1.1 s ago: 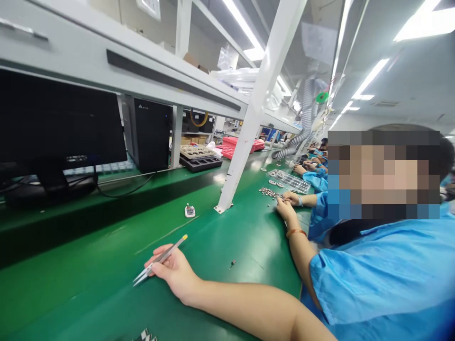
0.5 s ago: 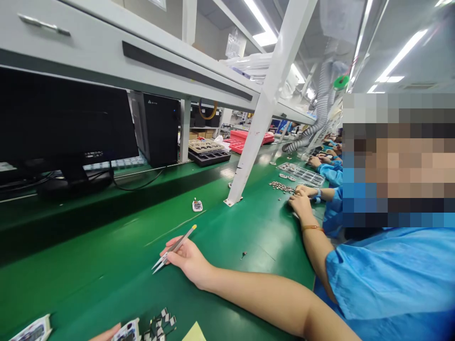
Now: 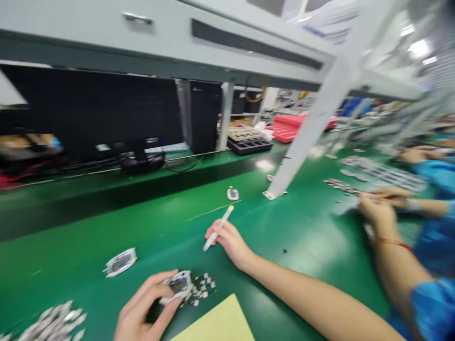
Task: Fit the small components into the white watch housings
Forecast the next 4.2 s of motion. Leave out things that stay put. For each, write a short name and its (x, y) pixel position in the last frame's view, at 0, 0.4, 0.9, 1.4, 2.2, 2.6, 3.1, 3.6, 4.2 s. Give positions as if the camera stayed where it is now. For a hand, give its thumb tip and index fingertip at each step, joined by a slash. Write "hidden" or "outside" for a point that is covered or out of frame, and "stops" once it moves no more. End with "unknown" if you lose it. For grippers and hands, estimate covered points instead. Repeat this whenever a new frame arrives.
metal tweezers with yellow end: (218, 228) (202, 267) hidden hidden (227, 241) (255, 261) (230, 221) (222, 231) (230, 229)
white watch housing: (177, 286) (167, 296) (168, 308) (102, 237) (79, 240) stops
white watch housing: (121, 262) (121, 262) (121, 262) (121, 262) (141, 264) (188, 265) (113, 255) (32, 249) hidden
left hand: (180, 302)/(179, 303) (179, 312)/(167, 284) (177, 314)/(174, 289) (110, 232)/(109, 227) (146, 271)/(140, 238) (189, 283)/(174, 237) (113, 256)/(111, 240) (46, 245)/(45, 236) (201, 201)/(198, 194)
right hand: (211, 227)/(204, 227) (186, 294)/(187, 278) (193, 304)/(215, 300) (201, 289)/(215, 297) (220, 243)/(219, 252) (230, 281)/(232, 268) (215, 227)/(219, 227) (208, 236)/(210, 234) (225, 220)/(222, 235)

